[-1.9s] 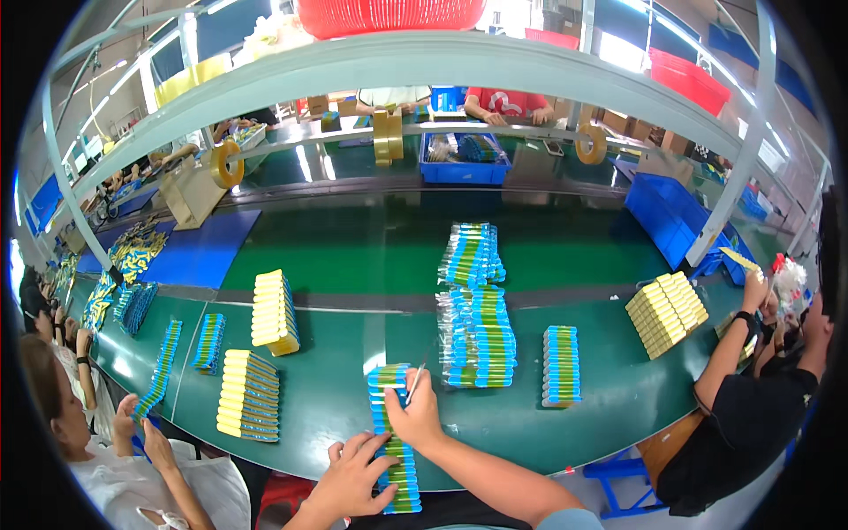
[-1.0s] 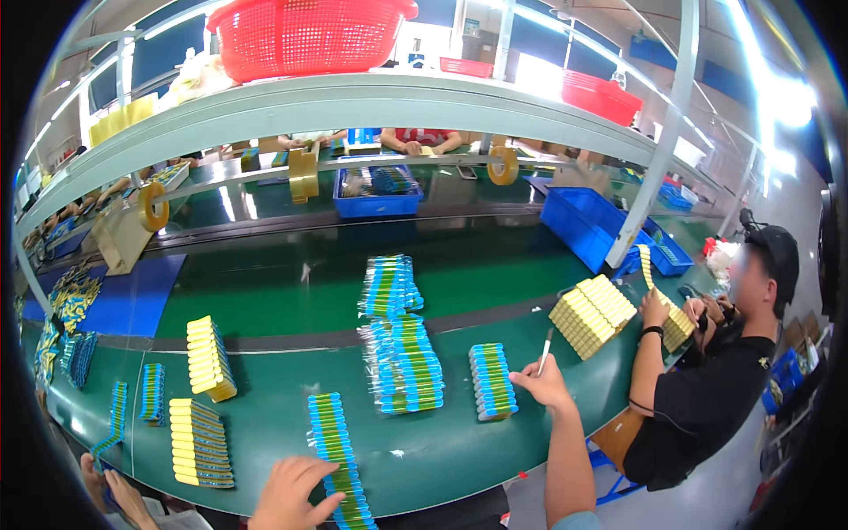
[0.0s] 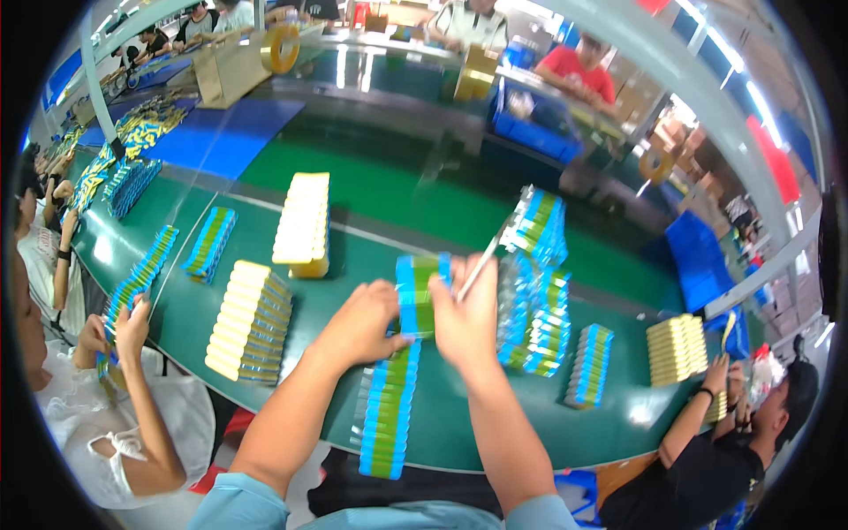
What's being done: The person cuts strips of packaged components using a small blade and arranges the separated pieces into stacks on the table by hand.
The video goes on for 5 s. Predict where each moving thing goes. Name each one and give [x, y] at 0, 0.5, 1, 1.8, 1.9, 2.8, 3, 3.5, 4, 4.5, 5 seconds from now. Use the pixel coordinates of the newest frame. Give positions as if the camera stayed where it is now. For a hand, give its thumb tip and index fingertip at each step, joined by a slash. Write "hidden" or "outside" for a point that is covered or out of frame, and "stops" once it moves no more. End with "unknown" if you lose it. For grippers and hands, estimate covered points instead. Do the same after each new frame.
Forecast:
small white-handled knife: [478, 269] [475, 274] [466, 260] [448, 261] [449, 259] [456, 245] [456, 241] [376, 285] [437, 398] [446, 402] [462, 404]
long blue-green packet strip: [390, 407] [387, 377] [389, 384] [387, 389] [387, 387] [388, 369] [384, 380] [373, 395] [381, 394] [401, 393] [427, 398]
short blue-green packet strip: [424, 294] [431, 266] [418, 274] [415, 274] [416, 272] [417, 273] [419, 274] [426, 275] [424, 274] [428, 269] [442, 265]
left hand: [408, 341]/[411, 319] [407, 348]/[410, 329] [407, 340]/[412, 326] [404, 337]/[408, 323] [405, 338]/[409, 320] [411, 344]/[400, 339] [413, 341]/[398, 337] [379, 283]/[378, 286] [388, 389]/[365, 350] [385, 414]/[373, 359] [404, 430]/[401, 374]
right hand: [437, 282]/[464, 266] [442, 270]/[462, 265] [433, 267]/[450, 258] [428, 268]/[440, 263] [427, 268]/[440, 263] [425, 260]/[455, 248] [428, 257]/[461, 246] [360, 283]/[396, 262] [437, 412]/[452, 412] [451, 412]/[463, 413] [442, 419]/[460, 406]

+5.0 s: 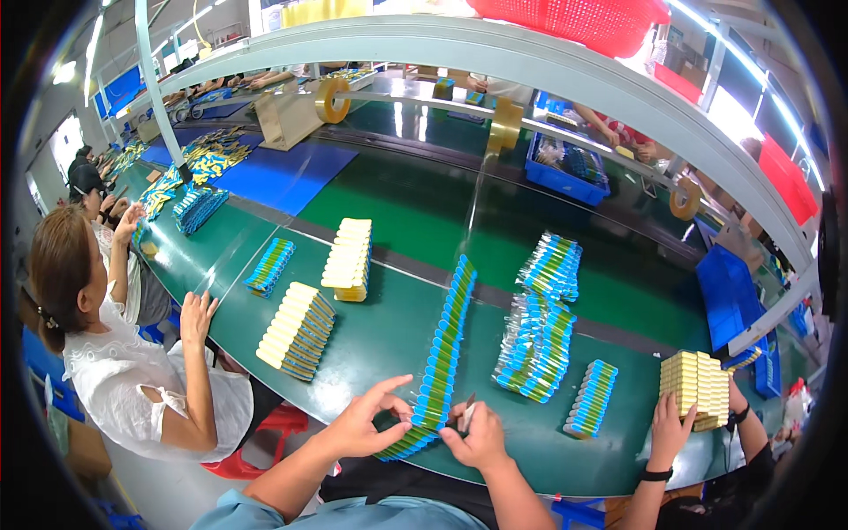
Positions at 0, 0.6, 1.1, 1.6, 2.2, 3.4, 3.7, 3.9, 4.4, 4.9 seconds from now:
small white-handled knife: [466, 415] [462, 423] [471, 449] [453, 446] [459, 453] [620, 343] [585, 322] [574, 322] [547, 322] [549, 327]
long blue-green packet strip: [432, 401] [415, 401] [440, 403] [442, 413] [437, 384] [424, 382] [431, 371] stops
short blue-green packet strip: [457, 294] [454, 305] [463, 298] [472, 303] [453, 306] [447, 308] [453, 303] stops
short blue-green packet strip: hidden hidden hidden hidden [398, 463] [560, 354] [545, 348] hidden hidden hidden
left hand: [409, 426]/[413, 378] [394, 425]/[398, 376] [411, 433]/[430, 409] [417, 444]/[430, 419] [406, 449]/[419, 406] [405, 406]/[402, 393] [422, 395]/[415, 379] [491, 351]/[487, 320] [514, 336]/[502, 312] [522, 337]/[508, 307]
right hand: [447, 424]/[465, 417] [458, 432]/[471, 432] [478, 452]/[482, 448] [458, 449]/[462, 444] [466, 454]/[468, 453] [574, 352]/[601, 349] [562, 337]/[579, 335] [553, 330]/[562, 335] [531, 341]/[555, 332] [531, 338]/[557, 335]

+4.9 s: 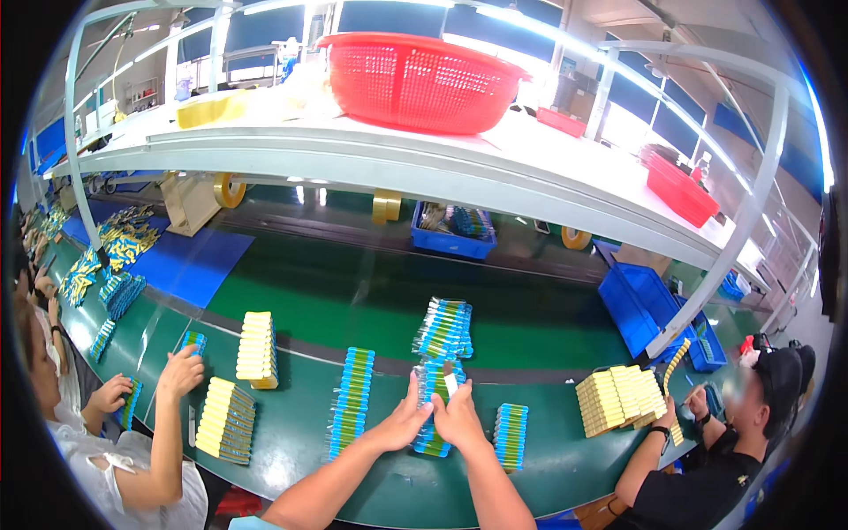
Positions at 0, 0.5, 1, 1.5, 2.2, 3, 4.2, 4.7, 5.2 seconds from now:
small white-handled knife: [450, 382] [483, 388] [515, 448] [451, 477] [415, 467] [419, 474] [428, 446] [422, 433] [400, 384]
long blue-green packet strip: [347, 435] [347, 435] [344, 446] [341, 444] [327, 448] [345, 476] [388, 447] [388, 425] [393, 418]
short blue-green packet strip: [358, 378] [358, 378] [354, 379] [364, 379] [344, 383] [304, 402] stops
left hand: [424, 398]/[408, 372] [377, 417]/[369, 389] [349, 430]/[333, 401] [348, 420]/[329, 386] [330, 435]/[315, 388] [348, 486]/[345, 432] [347, 450]/[342, 428] [381, 437]/[369, 412] [390, 424]/[386, 401]
right hand: [435, 395]/[460, 387] [463, 398]/[484, 387] [492, 447]/[507, 445] [458, 479]/[458, 476] [425, 475]/[431, 472] [424, 481]/[413, 478] [401, 448]/[423, 442] [391, 443]/[413, 435] [398, 403]/[418, 398]

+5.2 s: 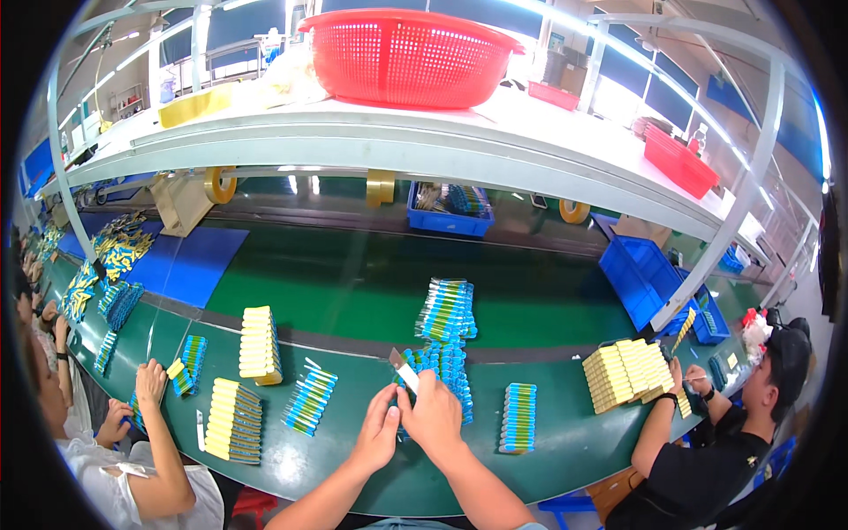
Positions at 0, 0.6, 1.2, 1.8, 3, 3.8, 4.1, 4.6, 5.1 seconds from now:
small white-handled knife: [405, 372] [478, 363] [452, 370] [466, 395] [459, 414] [449, 415] [441, 417] [438, 423] [468, 423]
pile of blue-green packet strips: [441, 378] [430, 391] [422, 393] [429, 412] [417, 426] [409, 423] [400, 428] [396, 433] [427, 439]
left hand: [398, 414]/[393, 389] [407, 402]/[409, 387] [398, 389]/[391, 375] [398, 394]/[384, 384] [399, 398]/[400, 407] [375, 392]/[383, 391] [382, 412]/[367, 386] [391, 441]/[371, 388] [375, 440]/[385, 384]
right hand: [405, 392]/[425, 386] [452, 385]/[478, 377] [428, 395]/[463, 381] [441, 419]/[468, 408] [423, 429]/[444, 421] [413, 427]/[432, 421] [406, 431]/[425, 425] [402, 439]/[418, 431] [444, 440]/[437, 421]

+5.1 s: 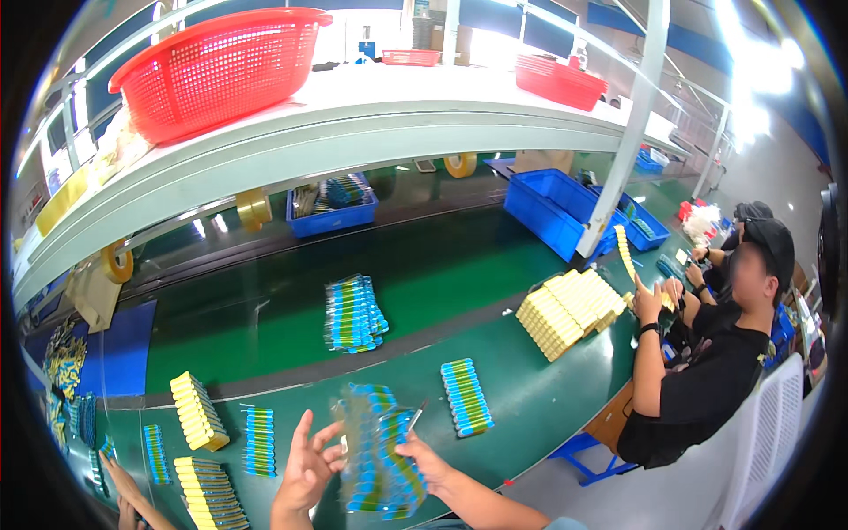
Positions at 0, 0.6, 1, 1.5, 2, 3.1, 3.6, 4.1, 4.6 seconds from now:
small white-handled knife: [413, 420] [460, 257] [417, 257] [473, 308] hidden [331, 398] [328, 415] [358, 389] [495, 362]
short blue-green packet strip: [260, 441] [267, 447] [335, 451] [340, 451] [362, 482] [368, 495] [374, 517] [384, 524] [383, 517]
pile of blue-green packet strips: [379, 450] [434, 291] [404, 298] stops
short blue-green packet strip: hidden hidden hidden hidden [504, 370] [324, 425] [340, 461] stops
left hand: [315, 476]/[310, 412] [300, 488]/[280, 468] [345, 484]/[341, 470] [351, 486]/[344, 467] [371, 495]/[362, 486] [373, 498]/[361, 478] [377, 513]/[359, 502] [382, 519]/[368, 506] [357, 481]/[346, 462]
right hand: [394, 446]/[384, 427] [444, 281]/[438, 274] [409, 283]/[423, 271] [453, 331]/[474, 328] [499, 368]/[515, 355] [324, 421]/[334, 407] [321, 431]/[327, 415] [334, 401]/[354, 396] [489, 381]/[504, 371]

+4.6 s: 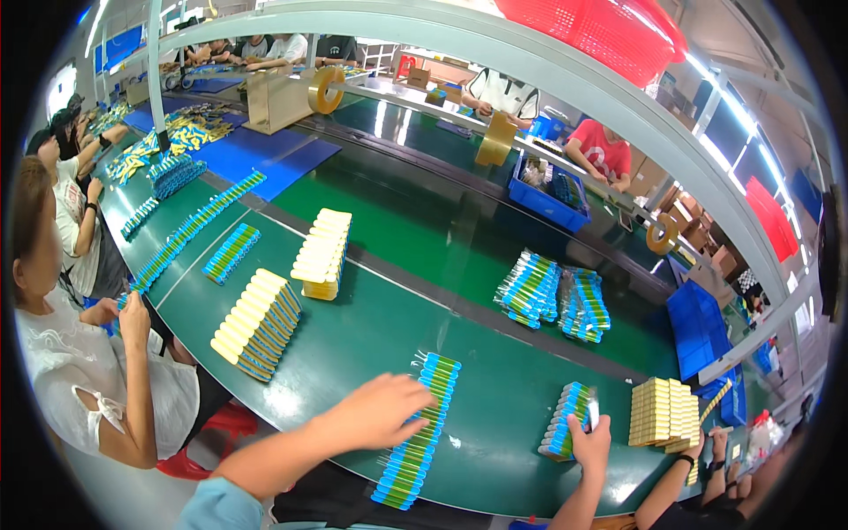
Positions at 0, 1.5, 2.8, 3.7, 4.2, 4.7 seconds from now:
small white-handled knife: [594, 411] [487, 334] [481, 282] [596, 393] [493, 412] [457, 433]
short blue-green packet strip: [404, 472] [408, 463] [408, 461] [407, 479] [395, 480] [376, 457]
short blue-green packet strip: [432, 394] [427, 403] [424, 404] [435, 409] [426, 406] [397, 396]
short blue-green packet strip: [570, 420] [454, 327] [442, 325] [460, 329] [456, 328] [422, 316]
left hand: [425, 425]/[433, 401] [428, 407]/[433, 381] [427, 410]/[440, 374] [434, 395]/[437, 361] [414, 458]/[398, 407] [384, 446]/[364, 389]
right hand: [575, 424]/[593, 424] [458, 325]/[473, 335] [455, 297]/[470, 289] [567, 405]/[589, 411] [497, 412]/[504, 415] [455, 436]/[474, 437]

